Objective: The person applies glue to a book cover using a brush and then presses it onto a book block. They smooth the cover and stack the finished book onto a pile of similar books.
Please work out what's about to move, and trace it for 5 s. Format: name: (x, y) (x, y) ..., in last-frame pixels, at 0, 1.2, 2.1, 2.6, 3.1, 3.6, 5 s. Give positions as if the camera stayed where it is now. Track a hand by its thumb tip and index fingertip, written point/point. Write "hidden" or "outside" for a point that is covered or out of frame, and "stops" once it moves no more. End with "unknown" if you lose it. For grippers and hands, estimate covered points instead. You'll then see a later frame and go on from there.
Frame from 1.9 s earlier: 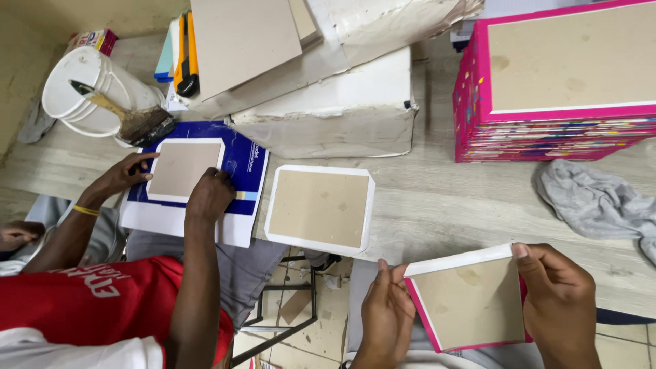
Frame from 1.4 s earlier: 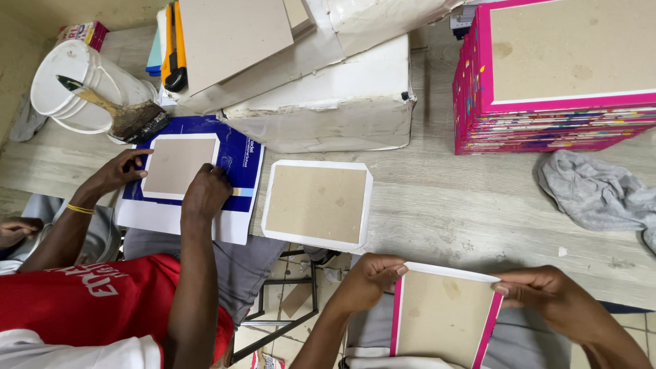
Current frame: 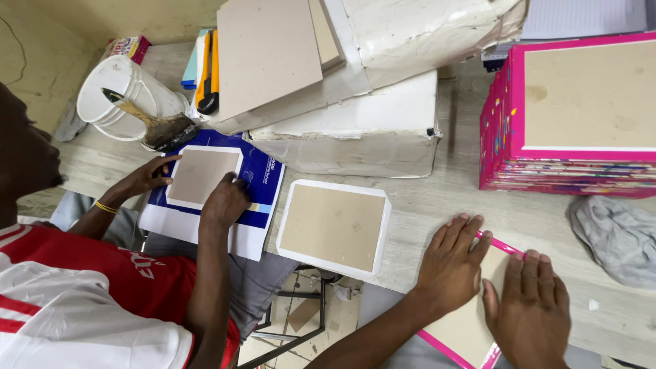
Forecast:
pink-edged cardboard book cover: (480, 302) (462, 307) (461, 311) (463, 310) (457, 314) (516, 275) (499, 310)
gray cloth rag: (617, 238) (617, 238) (566, 230) (642, 250) (642, 265) stops
left hand: (477, 271)/(489, 240) (460, 273)/(483, 267) (448, 277)/(470, 276) (458, 271)/(470, 246) (455, 265)/(461, 243) (458, 249)/(482, 242) (422, 293)/(414, 305)
right hand: (488, 285)/(519, 263) (535, 217)/(539, 209) (479, 253)/(469, 259) (576, 357)/(602, 293) (478, 348)/(479, 353) (556, 306)/(544, 301) (582, 318)/(555, 303)

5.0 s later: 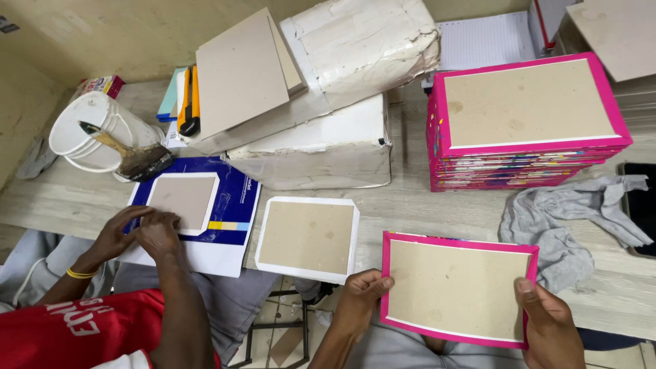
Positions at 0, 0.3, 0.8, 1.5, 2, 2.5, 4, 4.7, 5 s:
pink-edged cardboard book cover: (458, 290) (452, 313) (460, 309) (441, 323) (421, 295) hidden (521, 112) stops
cardboard book cover with white flaps: (306, 238) (306, 238) (306, 238) (306, 238) (306, 238) (306, 238) (445, 279) (441, 269) (438, 273)
left hand: (393, 285)/(387, 298) (386, 302)/(374, 325) (389, 298)/(380, 322) (368, 273)/(366, 303) (332, 265)/(347, 290) (311, 288)/(300, 278) (419, 257)/(420, 250) (407, 234)/(404, 225) (402, 224)/(413, 218)
right hand: (522, 284)/(503, 278) (540, 266)/(506, 277) (547, 257)/(518, 274) (491, 288)/(478, 300) (490, 326)/(493, 337) unknown

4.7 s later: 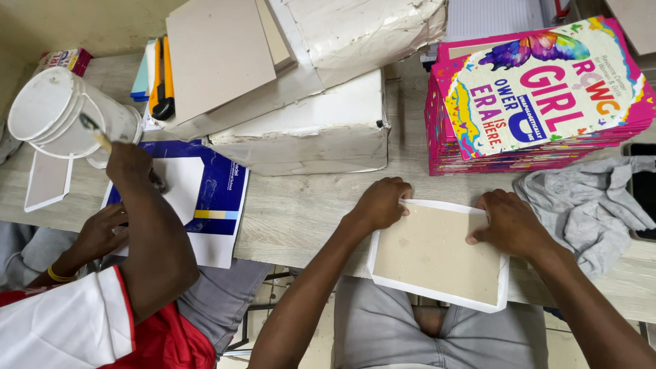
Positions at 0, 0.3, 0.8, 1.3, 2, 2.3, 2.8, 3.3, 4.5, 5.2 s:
cardboard book cover with white flaps: (439, 253) (437, 254) (426, 260) (427, 256) (428, 253) (426, 252) (419, 251) (423, 259) (397, 279) (437, 268)
gray cloth rag: (582, 208) (582, 208) (582, 208) (498, 198) (527, 200) (496, 194) (489, 189) (503, 207) (559, 208) (559, 208)
left hand: (406, 220)/(404, 211) (401, 209)/(413, 203) (447, 252)/(443, 221) (445, 253)/(440, 235) (439, 255)/(444, 224) (441, 251)/(435, 225) (415, 248)/(410, 218) (407, 248)/(406, 222) (358, 271)/(368, 266) (399, 235)/(404, 223)
right hand: (472, 248)/(481, 217) (471, 247)/(480, 219) (478, 269)/(495, 246) (458, 233)/(448, 235) (504, 249)/(502, 258) (458, 230)/(457, 238) (428, 213)/(424, 219) (485, 258)/(488, 264) (498, 215)/(497, 210) (464, 257)/(475, 232)

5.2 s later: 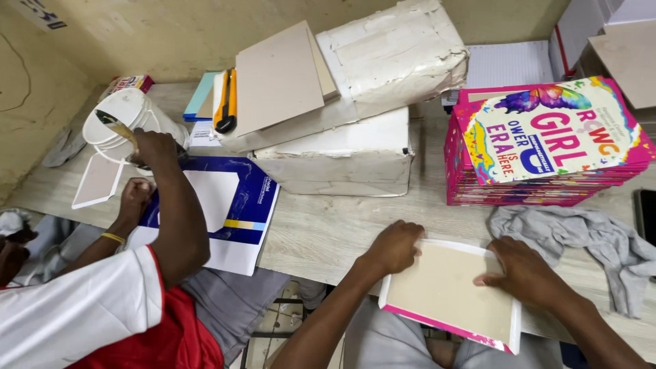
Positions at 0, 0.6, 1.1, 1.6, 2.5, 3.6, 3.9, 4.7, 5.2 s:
cardboard book cover with white flaps: (451, 292) (431, 285) (433, 285) (435, 287) (436, 289) (436, 288) (437, 290) (437, 293) (445, 292)
gray cloth rag: (574, 238) (574, 238) (515, 218) (526, 223) (522, 209) (487, 189) (532, 211) (506, 206) (556, 242)
left hand: (415, 260)/(421, 249) (466, 287)/(469, 255) (450, 291)/(458, 276) (451, 288)/(458, 271) (458, 286)/(456, 259) (447, 277)/(427, 255) (446, 274)/(438, 244) (449, 277)/(431, 247) (412, 311)/(418, 338)
right hand: (477, 288)/(489, 265) (473, 295)/(489, 281) (488, 288)/(483, 295) (500, 300)/(498, 307) (484, 298)/(481, 280) (438, 245)/(429, 250) (522, 315)/(515, 323) (460, 264)/(459, 267) (504, 259)/(498, 249)

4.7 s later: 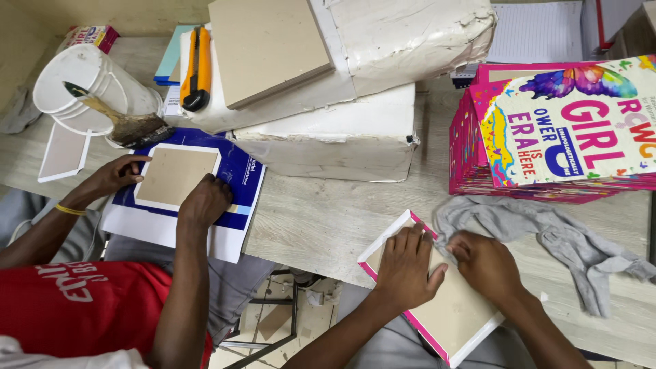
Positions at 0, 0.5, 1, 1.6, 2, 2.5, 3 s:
cardboard book cover with white flaps: (433, 289) (441, 285) (451, 302) (502, 339) (504, 337) (497, 350) (456, 300)
gray cloth rag: (538, 234) (610, 302) stops
left hand: (447, 273)/(430, 240) (404, 303)/(410, 331) (392, 299)/(396, 282) (422, 296)/(430, 300) (437, 284)/(432, 296) (421, 278)/(442, 300) (389, 295)/(409, 300)
right hand: (458, 256)/(457, 259) (506, 254)/(501, 244) (428, 247)/(439, 267) (443, 292)/(441, 302) (442, 287)/(444, 298) (458, 291)/(469, 315) (513, 246)/(504, 247)

